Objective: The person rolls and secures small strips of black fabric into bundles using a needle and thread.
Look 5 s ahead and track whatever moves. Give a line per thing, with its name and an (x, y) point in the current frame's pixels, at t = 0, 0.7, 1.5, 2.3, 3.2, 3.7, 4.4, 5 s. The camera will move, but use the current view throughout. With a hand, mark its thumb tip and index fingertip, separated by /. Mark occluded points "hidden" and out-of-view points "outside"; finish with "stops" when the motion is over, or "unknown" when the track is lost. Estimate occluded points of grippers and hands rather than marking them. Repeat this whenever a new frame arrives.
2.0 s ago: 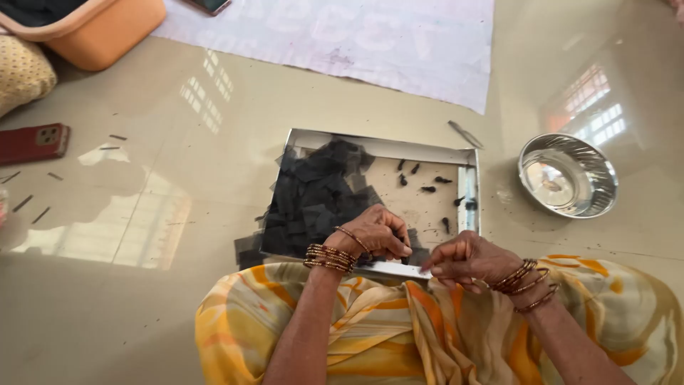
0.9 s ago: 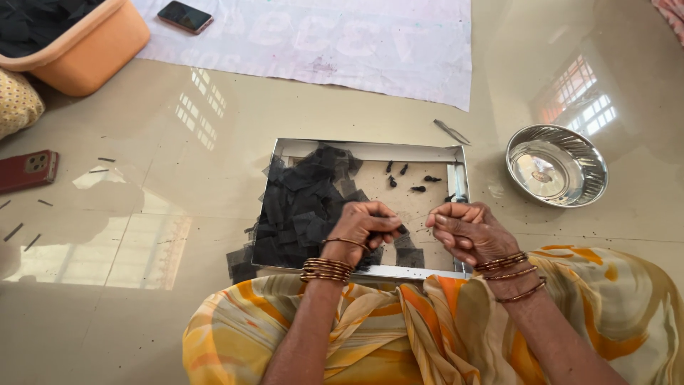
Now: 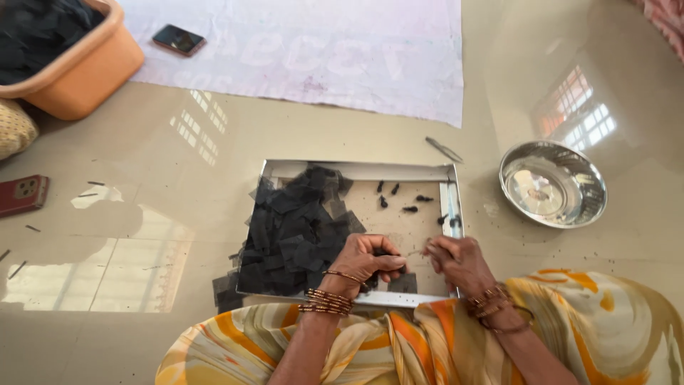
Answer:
string of tied black fabric buds: (374, 274) (375, 280) (379, 284) (353, 278) (359, 280) (364, 275) (371, 271) (369, 272)
thin black thread: (415, 252) hidden hidden (429, 232) hidden hidden hidden hidden
left hand: (403, 259)/(398, 260) (407, 262)/(401, 261) (406, 267)/(403, 262) (359, 222)/(359, 223) (379, 246)/(378, 247) (395, 251)/(391, 248) (397, 251)/(394, 249) (389, 246)/(390, 244)
right hand: (429, 248)/(424, 255) (418, 262)/(410, 234) (411, 280)/(407, 246) (490, 238)/(498, 240) (411, 270)/(402, 274) (422, 245)/(420, 214) (419, 271)/(399, 234) (417, 265)/(402, 242)

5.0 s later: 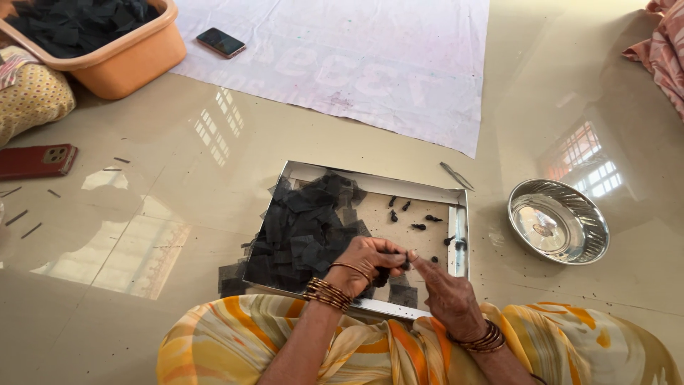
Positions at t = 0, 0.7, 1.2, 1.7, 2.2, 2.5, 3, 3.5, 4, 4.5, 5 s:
string of tied black fabric buds: (379, 278) (363, 275) (357, 278) (363, 278) (349, 287) (359, 290) (372, 275) (379, 273) (379, 279) (376, 275) (372, 279)
rolled black fabric bud: (419, 227) (419, 227) (419, 227) (419, 227) (419, 227) (406, 236) (410, 241) (402, 241) stops
left hand: (402, 256)/(403, 255) (384, 230)/(385, 230) (377, 228)/(375, 231) (391, 241)/(387, 244) (382, 252)/(384, 252) (406, 251)/(400, 250) (400, 247)/(398, 247) (407, 247)/(404, 244) (408, 250)/(402, 253) stops
right hand: (426, 279)/(416, 253) (460, 268)/(451, 258) (500, 242)/(492, 249) (490, 264)/(485, 269) (441, 233)/(435, 229) (420, 247)/(418, 238) (423, 248)/(420, 243) (415, 256)/(412, 251) (415, 259)/(409, 258) (416, 265)/(401, 245) (427, 250)/(420, 258)

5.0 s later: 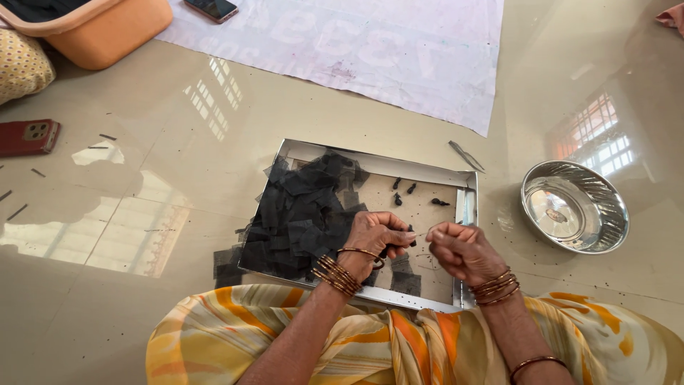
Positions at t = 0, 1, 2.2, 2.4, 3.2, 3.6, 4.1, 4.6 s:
string of tied black fabric buds: (376, 265) (388, 276) (358, 265) (363, 261) (353, 263) (358, 265) stops
left hand: (412, 235)/(406, 234) (427, 263)/(426, 258) (403, 239)/(401, 235) (397, 233)/(396, 228) (389, 231)/(389, 225) (396, 234)/(396, 227) (403, 234)/(399, 226) (407, 238)/(399, 228)
right hand: (435, 235)/(427, 243) (427, 237)/(425, 242) (468, 228)/(459, 228) (409, 259)/(402, 268) (504, 216)/(497, 216) (424, 253)/(415, 253) (443, 227)/(440, 201) (428, 258)/(412, 225)

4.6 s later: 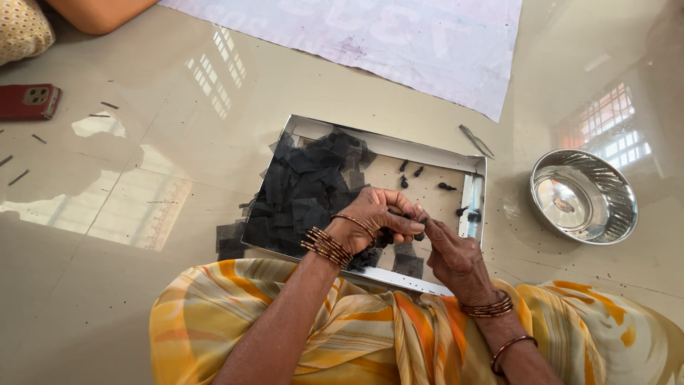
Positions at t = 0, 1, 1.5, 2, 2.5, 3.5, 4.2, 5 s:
thin black thread: hidden (439, 202) (426, 219) hidden hidden hidden hidden hidden
left hand: (417, 225)/(409, 215) (416, 210)/(413, 207) (394, 192)/(393, 186) (391, 194)/(389, 188) (399, 202)/(394, 201) (402, 222)/(401, 217) (414, 225)/(412, 220) (416, 241)/(420, 235)
right hand: (437, 246)/(423, 212) (453, 218)/(447, 197) (462, 235)/(452, 240) (522, 212)/(516, 210) (497, 218)/(491, 222) (421, 240)/(412, 230) (443, 224)/(445, 194) (435, 244)/(416, 217)

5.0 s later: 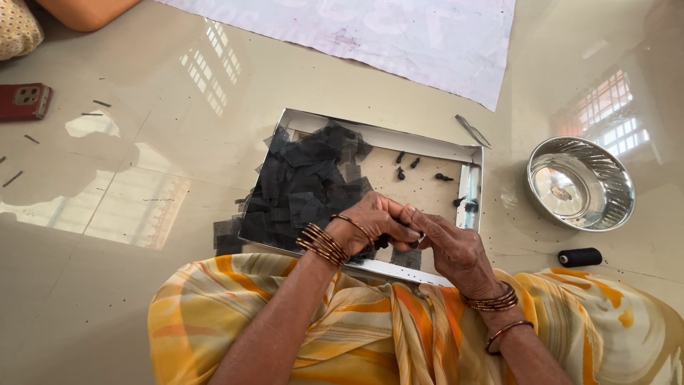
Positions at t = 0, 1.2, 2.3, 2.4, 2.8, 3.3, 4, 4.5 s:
string of tied black fabric buds: (374, 246) (361, 242) (358, 247) (359, 249) (361, 247) (368, 242) (378, 243) (378, 241)
rolled black fabric bud: (441, 228) (441, 228) (441, 228) (441, 228) (456, 213) (477, 192) (418, 209) (414, 207)
left hand: (414, 235)/(418, 228) (395, 193)/(393, 191) (397, 206)/(400, 204) (397, 210)/(404, 208) (408, 210)/(403, 206) (410, 219)/(405, 213) (419, 216)/(414, 212) (414, 211)/(411, 208)
right hand: (433, 236)/(413, 210) (523, 200)/(514, 196) (669, 237)/(651, 235) (649, 209)/(616, 207) (436, 226)/(441, 220) (492, 191)/(494, 187) (437, 219)/(437, 214) (425, 223)/(419, 221)

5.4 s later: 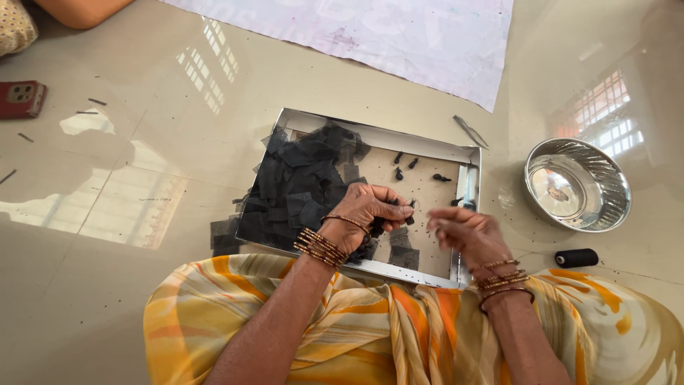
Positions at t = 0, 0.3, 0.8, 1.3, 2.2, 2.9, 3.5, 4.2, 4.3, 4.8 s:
string of tied black fabric buds: (368, 242) (362, 244) (364, 242) (370, 242) (382, 245) (385, 244) (383, 239) (369, 238) (361, 236) (359, 240)
left hand: (409, 209)/(403, 209) (404, 209)/(398, 208) (401, 200)/(398, 200) (408, 209)/(407, 206) (418, 227)/(418, 224) (418, 229)/(422, 220) (412, 213)/(417, 210) (397, 184)/(397, 179) (381, 167)/(378, 161) (397, 191)/(395, 188)
right hand: (441, 220)/(433, 217) (408, 236)/(399, 203) (446, 214)/(428, 216) (433, 243)/(413, 249) (485, 213)/(468, 193) (438, 246)/(426, 223) (435, 241)/(440, 214) (484, 213)/(470, 220) (496, 210)/(497, 215) (534, 208)/(544, 203)

